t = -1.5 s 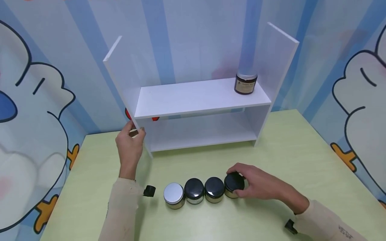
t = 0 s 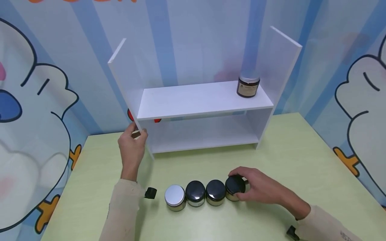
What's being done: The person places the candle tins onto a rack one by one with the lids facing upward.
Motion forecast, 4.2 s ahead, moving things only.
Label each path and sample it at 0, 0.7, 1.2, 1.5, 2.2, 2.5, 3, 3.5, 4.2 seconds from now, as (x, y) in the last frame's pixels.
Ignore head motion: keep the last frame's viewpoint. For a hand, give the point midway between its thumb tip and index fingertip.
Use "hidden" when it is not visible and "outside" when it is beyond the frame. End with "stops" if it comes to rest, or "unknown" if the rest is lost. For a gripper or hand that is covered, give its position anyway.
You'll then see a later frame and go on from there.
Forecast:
black-lidded candle tin: (235, 187) (236, 188) (235, 188) (235, 188) (236, 185) (236, 184) (235, 180) (235, 177) (235, 170)
right hand: (228, 180) (228, 180) (228, 180) (228, 179) (229, 176) (229, 175) (229, 171) (228, 168) (229, 163)

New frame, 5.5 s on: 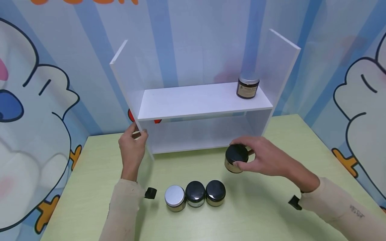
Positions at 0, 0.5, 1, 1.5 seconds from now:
black-lidded candle tin: (236, 158) (236, 154) (238, 147) (239, 140)
right hand: (229, 152) (230, 147) (232, 141) (232, 134)

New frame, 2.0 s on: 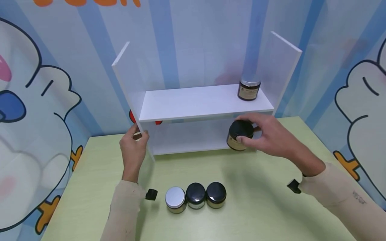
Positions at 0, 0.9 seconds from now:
black-lidded candle tin: (240, 135) (241, 125)
right hand: (234, 130) (234, 118)

